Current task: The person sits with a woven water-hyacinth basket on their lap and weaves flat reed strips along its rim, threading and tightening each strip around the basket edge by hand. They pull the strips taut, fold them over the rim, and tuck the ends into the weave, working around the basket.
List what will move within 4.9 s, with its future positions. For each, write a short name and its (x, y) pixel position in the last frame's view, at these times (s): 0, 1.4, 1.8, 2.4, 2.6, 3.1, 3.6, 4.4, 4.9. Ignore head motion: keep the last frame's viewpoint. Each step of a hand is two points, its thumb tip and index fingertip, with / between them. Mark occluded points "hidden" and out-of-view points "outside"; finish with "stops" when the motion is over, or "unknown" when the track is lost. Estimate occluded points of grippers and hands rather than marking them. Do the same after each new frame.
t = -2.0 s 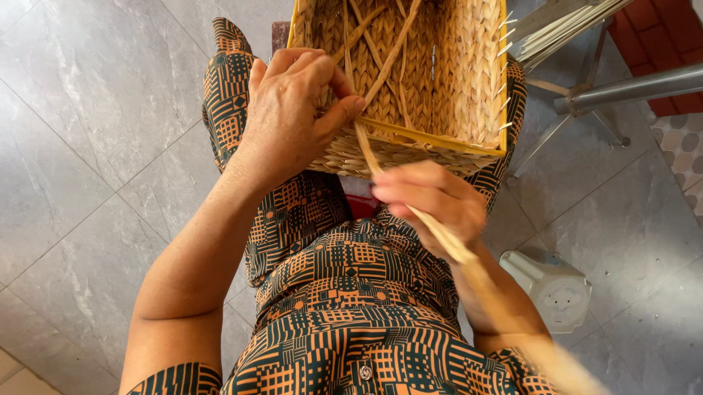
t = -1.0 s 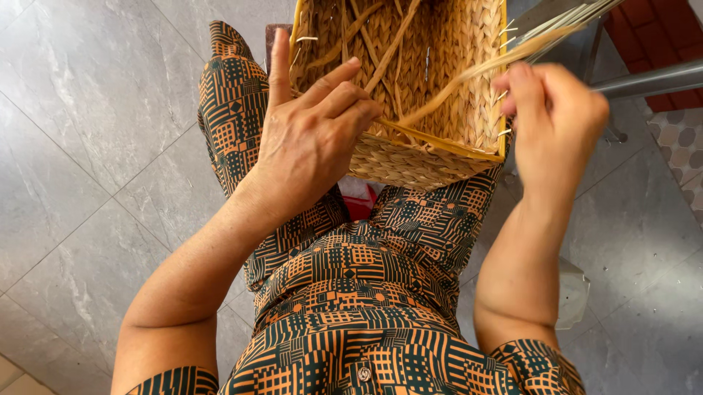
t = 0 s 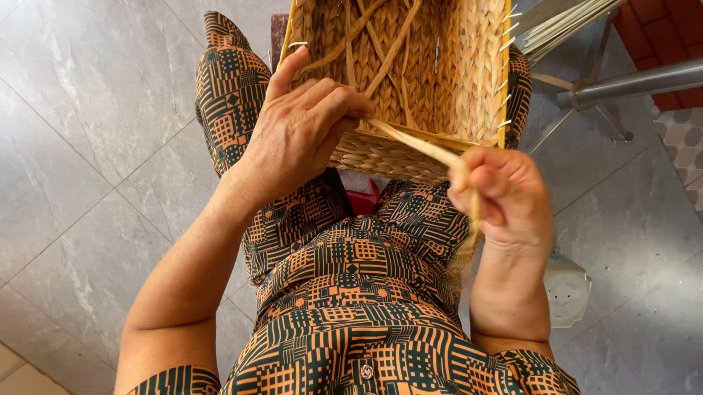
woven water-hyacinth basket: (395, 77) (396, 85) (394, 81) (394, 90) (389, 90) (388, 93) (384, 103) stops
flat tan reed strip: (456, 165) (443, 161) (435, 186) (455, 86) (441, 100) (417, 169) (444, 170) (487, 97) (407, 114)
left hand: (352, 122)/(362, 110) (368, 127)/(379, 116) (373, 123)/(373, 112) (386, 134)/(389, 124) (381, 134)/(377, 130) (337, 134)/(337, 111) (330, 147)/(333, 116) (338, 125)/(346, 109) (392, 134)/(389, 127)
right hand: (487, 167)/(462, 183) (462, 172)/(440, 177) (455, 207)/(446, 189) (463, 150)/(434, 134) (396, 171)/(396, 144) (440, 176)/(430, 185) (480, 181)/(468, 195) (545, 124)/(509, 110) (520, 137)/(471, 125)

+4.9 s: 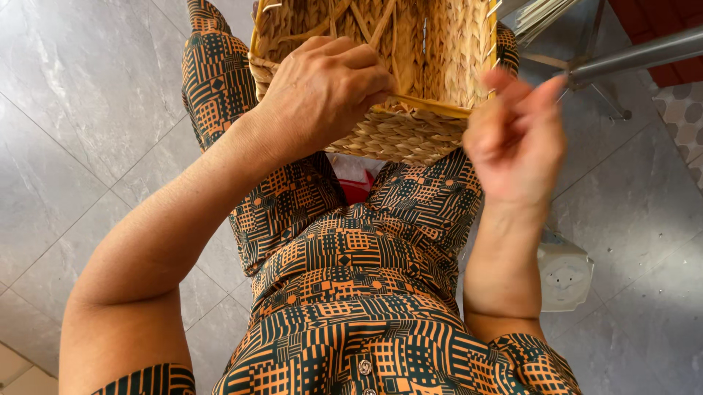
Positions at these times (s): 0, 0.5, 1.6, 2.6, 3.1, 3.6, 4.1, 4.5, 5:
woven water-hyacinth basket: (376, 64) (376, 60) (379, 56) (380, 57) (384, 56) (378, 49) (385, 44) (384, 59) (388, 53)
flat tan reed strip: (402, 75) (394, 116) (470, 46) (396, 121) (495, 70) (410, 82) (406, 125) (438, 153) (424, 71)
left hand: (385, 100)/(382, 92) (369, 100)/(380, 94) (390, 108)/(406, 79) (384, 108)/(391, 99) (402, 111)/(431, 87) (408, 112)/(392, 108) (396, 116)/(402, 106) (401, 117)/(409, 96) (415, 115)/(428, 102)
right hand: (534, 91)/(476, 84) (406, 129)/(400, 121) (511, 71)/(463, 53) (400, 142)/(392, 134) (526, 86)/(492, 81) (414, 146)/(417, 124) (406, 150)/(402, 149) (455, 160)/(445, 163) (493, 102)/(466, 79)

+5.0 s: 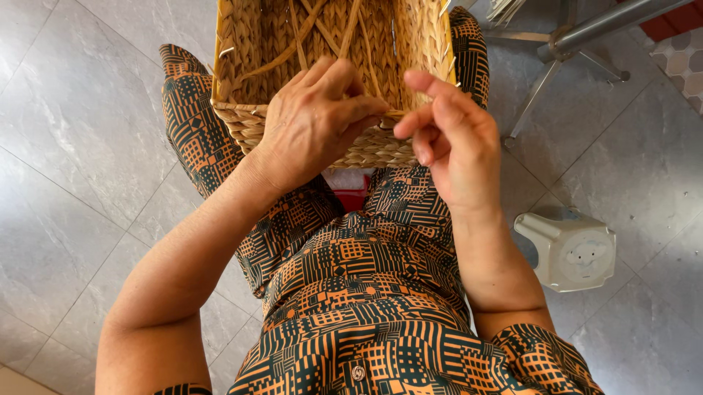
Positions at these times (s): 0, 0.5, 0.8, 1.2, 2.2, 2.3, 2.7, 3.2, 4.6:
flat tan reed strip: (372, 79) (377, 124) (378, 137) (425, 156) (431, 64) (426, 64) (424, 71) (415, 68) (410, 82)
left hand: (373, 122)/(381, 107) (377, 116)/(381, 94) (361, 116)/(385, 93) (382, 128)/(384, 106) (401, 104)/(388, 100) (399, 113)/(386, 102) (400, 123)/(389, 105) (394, 122)/(390, 87) (389, 130)/(385, 97)
right hand: (442, 98)/(414, 80) (381, 152)/(384, 131) (379, 158)/(380, 152) (435, 141)/(429, 136) (450, 45)/(438, 17) (452, 36)/(437, 13) (434, 45)/(423, 46) (422, 47)/(407, 52) (406, 86)/(396, 75)

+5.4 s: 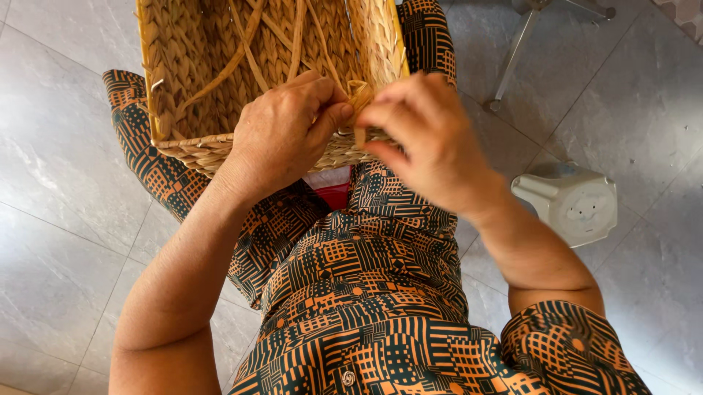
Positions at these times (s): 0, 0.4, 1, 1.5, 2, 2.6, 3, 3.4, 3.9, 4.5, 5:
woven water-hyacinth basket: (277, 75) (276, 68) (292, 0) outside outside outside outside outside outside (87, 9) (89, 24)
flat tan reed strip: (359, 108) (374, 164) (402, 163) outside outside outside outside outside (210, 30) (253, 7) (197, 14)
left hand: (348, 108)/(334, 110) (355, 109)/(337, 101) (366, 143)/(379, 107) (318, 30)/(313, 15) outside outside outside outside (165, 126)/(163, 116) (204, 117)/(190, 94) (196, 92)/(190, 87)
right hand: (370, 130)/(371, 108) (384, 213)/(395, 202) (428, 127)/(440, 85) (389, 97)/(380, 92) (253, 78)/(247, 77) outside outside (238, 6)/outside (330, 84)/(329, 47) (231, 29)/(241, 26) (220, 1)/outside

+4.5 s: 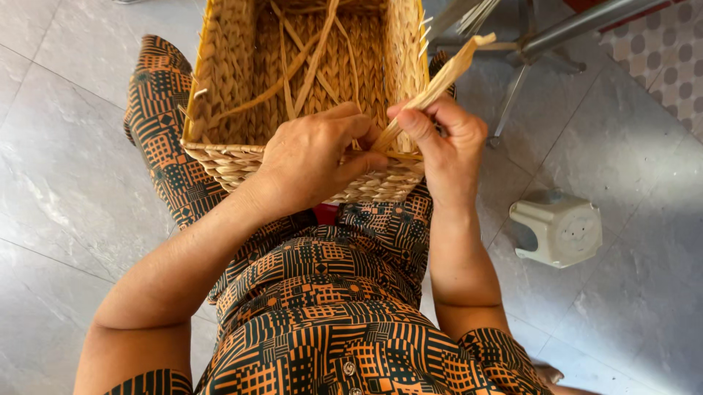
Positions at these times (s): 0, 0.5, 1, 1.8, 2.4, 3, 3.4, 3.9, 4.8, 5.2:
woven water-hyacinth basket: (308, 90) (302, 98) (301, 102) (300, 109) (300, 107) (301, 108) (304, 110) (300, 102) stops
flat tan reed strip: (428, 93) (391, 97) (385, 122) (376, 134) (379, 131) (376, 134) (372, 148) (373, 139) (397, 198) (374, 204)
left hand: (380, 164)/(364, 147) (374, 147)/(359, 141) (363, 162)/(355, 141) (357, 167)/(353, 142) (361, 157)/(353, 143) (357, 168)/(354, 135) (357, 168)/(353, 142) (365, 146)/(352, 141) (369, 157)/(371, 147) (359, 161)/(365, 148)
right hand: (406, 106)/(403, 101) (404, 88)/(385, 72) (394, 115)/(382, 109) (375, 145)/(360, 119) (375, 145)/(364, 117) (382, 143)/(376, 121) (380, 149)/(380, 147) (384, 171)/(392, 146) (465, 149)/(464, 143) (405, 210)/(403, 196)

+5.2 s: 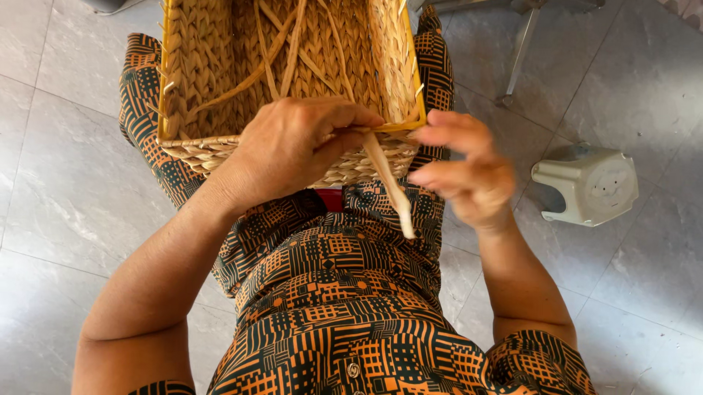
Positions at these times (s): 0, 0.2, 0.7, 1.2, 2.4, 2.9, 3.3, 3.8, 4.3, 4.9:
flat tan reed strip: (388, 181) (384, 179) (408, 107) (399, 50) (383, 96) (388, 100) (385, 103) (397, 144) (409, 149) (400, 77)
left hand: (365, 136)/(370, 120) (364, 136)/(371, 120) (381, 131)/(378, 111) (377, 102)/(369, 105) (379, 133)/(360, 103) (375, 125)/(367, 114) (370, 106)/(363, 109) (382, 103)/(363, 103) (384, 137)/(390, 114) (388, 120)/(375, 112)
right hand: (424, 184)/(420, 168) (411, 170)/(409, 161) (412, 104)/(421, 76) (414, 37)/(399, 20) (397, 95)/(378, 75) (395, 109)/(388, 98) (403, 101)/(397, 84) (397, 171)/(407, 165) (425, 178)/(438, 175) (415, 52)/(394, 39)

